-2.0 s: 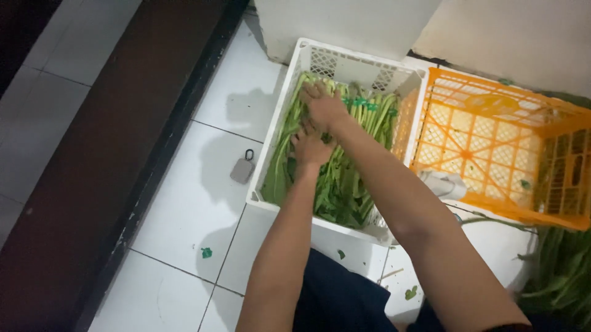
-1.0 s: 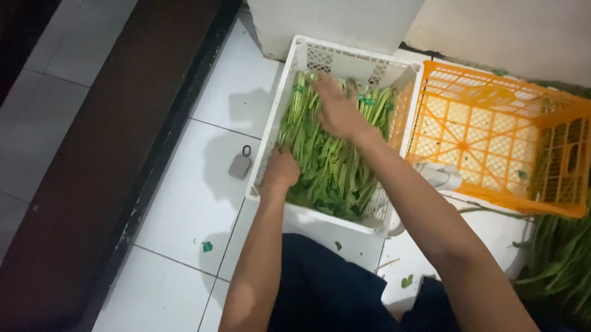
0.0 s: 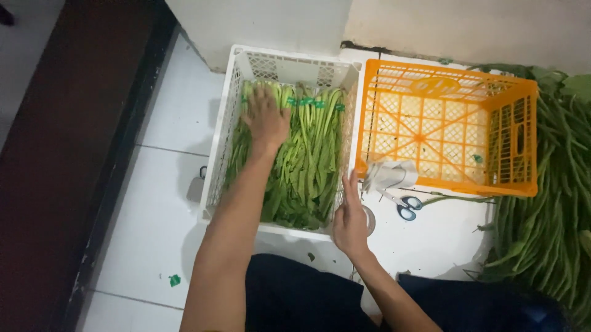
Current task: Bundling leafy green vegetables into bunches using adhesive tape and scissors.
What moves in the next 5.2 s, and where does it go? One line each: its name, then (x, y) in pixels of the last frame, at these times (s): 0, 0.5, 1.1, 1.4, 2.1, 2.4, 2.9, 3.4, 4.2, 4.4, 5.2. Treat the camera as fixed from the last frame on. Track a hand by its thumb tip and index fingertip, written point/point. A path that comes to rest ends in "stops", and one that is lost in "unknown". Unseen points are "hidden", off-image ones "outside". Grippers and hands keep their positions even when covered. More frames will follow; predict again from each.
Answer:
left hand: (291, 107)/(270, 88) (319, 121)/(311, 99) (334, 215)/(317, 203) (309, 184)/(299, 180) (293, 160)/(282, 138) (319, 183)/(301, 160) (334, 220)/(314, 212) (332, 220)/(315, 211) (378, 241)/(378, 239) (380, 242)/(382, 238) (419, 264)/(422, 252)
right hand: (343, 208)/(346, 173) (341, 203)/(344, 168) (340, 198)/(345, 166) (358, 222)/(367, 195) (371, 233)/(376, 212) (368, 235)/(371, 208) (396, 251)/(394, 231) (557, 274)/(554, 260) outside outside outside

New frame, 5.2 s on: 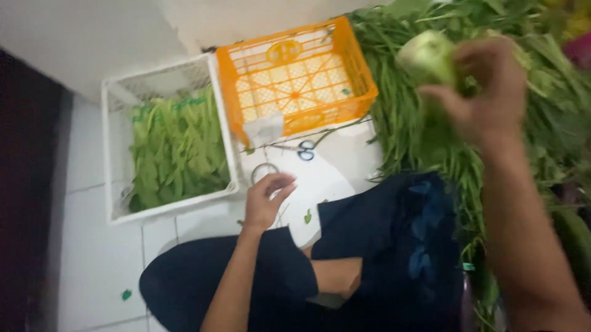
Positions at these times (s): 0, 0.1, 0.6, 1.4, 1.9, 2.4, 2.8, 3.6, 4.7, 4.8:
bunch of leafy greens: (436, 97) (375, 126) (283, 191) (273, 198) (319, 179) (337, 174) (346, 134) (316, 161) (318, 156) (318, 155)
left hand: (292, 191)/(290, 180) (298, 186)/(294, 170) (267, 178)/(260, 157) (253, 180)/(251, 169) (264, 170)/(261, 156) (303, 153)/(299, 142) (298, 169)/(295, 158) (273, 193)/(275, 186) stops
right hand: (423, 86)/(461, 54) (364, 118)/(391, 89) (270, 188)/(262, 166) (280, 184)/(277, 184) (464, 131)/(483, 139) (538, 166)/(520, 169) (490, 150)/(502, 125) (326, 169)/(314, 165) (290, 180)/(286, 184) (290, 181)/(285, 183)

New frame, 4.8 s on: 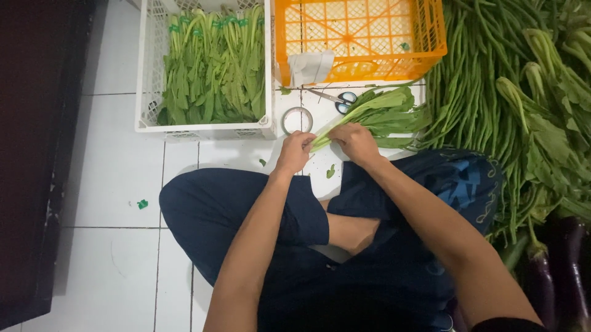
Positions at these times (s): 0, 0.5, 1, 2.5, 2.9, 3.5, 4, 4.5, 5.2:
right hand: (333, 136)/(329, 138) (331, 138)/(328, 138) (364, 125)/(367, 113) (368, 135)/(372, 107) (374, 131)/(371, 112) (362, 132)/(361, 112) (363, 129)/(359, 121) (358, 124)/(359, 108) (350, 137)/(344, 125)

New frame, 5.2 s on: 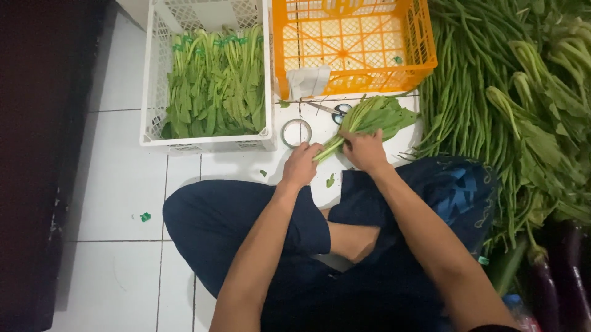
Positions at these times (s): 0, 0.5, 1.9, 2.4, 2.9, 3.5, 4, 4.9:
roll of green tape: (296, 133) (296, 133) (296, 133) (296, 133) (296, 133) (296, 133) (296, 133) (319, 130)
left hand: (315, 161)/(323, 151) (314, 160)/(321, 149) (313, 161)/(320, 152) (311, 160)/(315, 152) (314, 163)/(309, 149) (313, 159)/(310, 142) (307, 162)/(307, 151) (323, 147)/(319, 139)
right hand: (347, 146)/(342, 135) (347, 135)/(346, 125) (361, 141)/(366, 131) (337, 150)/(334, 142) (333, 160)/(321, 132) (330, 144)/(328, 135) (326, 160)/(319, 137) (330, 150)/(344, 113)

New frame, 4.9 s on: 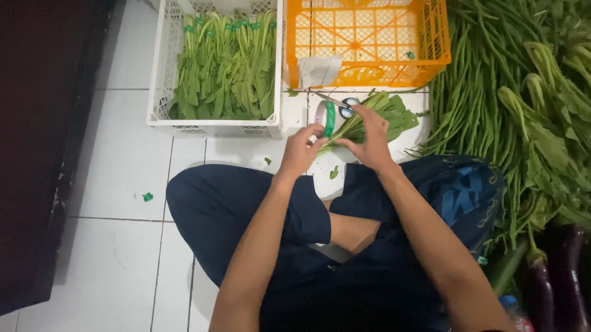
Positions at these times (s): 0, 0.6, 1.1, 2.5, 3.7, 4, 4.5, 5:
bunch of leafy greens: (369, 120) (383, 117) (375, 119) (374, 120) stops
roll of green tape: (325, 120) (333, 126) (326, 128) (324, 131) (317, 136) stops
left hand: (328, 138)/(324, 130) (329, 148)/(333, 140) (334, 149)/(333, 130) (329, 150)/(331, 132) (324, 155)/(328, 139) (322, 154)/(326, 150) (318, 154)/(324, 148) (319, 153)/(323, 157)
right hand: (334, 141)/(351, 105) (332, 147)/(341, 113) (335, 139)/(336, 117) (333, 143)/(335, 134) (338, 140)/(337, 138) stops

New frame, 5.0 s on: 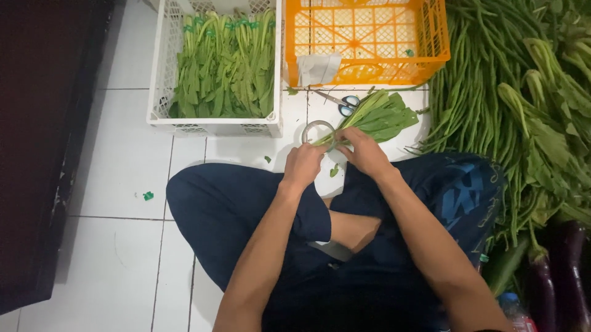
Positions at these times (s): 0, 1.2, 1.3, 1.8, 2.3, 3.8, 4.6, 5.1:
roll of green tape: (319, 136) (321, 151) (323, 148) (324, 148) (321, 145) (325, 159) (317, 143) (319, 144)
blue-handled scissors: (341, 102) (341, 102) (341, 102) (341, 102) (341, 102) (341, 102) (349, 95) (381, 146)
left hand: (320, 153)/(324, 157) (323, 162)/(318, 154) (324, 161)/(320, 151) (327, 164)/(323, 148) (324, 159)/(325, 154) (329, 171)/(325, 153) (326, 158)/(322, 139) (327, 157)/(323, 139)
right hand: (339, 149)/(340, 140) (334, 152)/(333, 135) (334, 150)/(334, 133) (337, 138)/(336, 134) (343, 136)/(342, 135) (335, 112)/(331, 97) (359, 105)/(363, 94) (385, 158)/(388, 147)

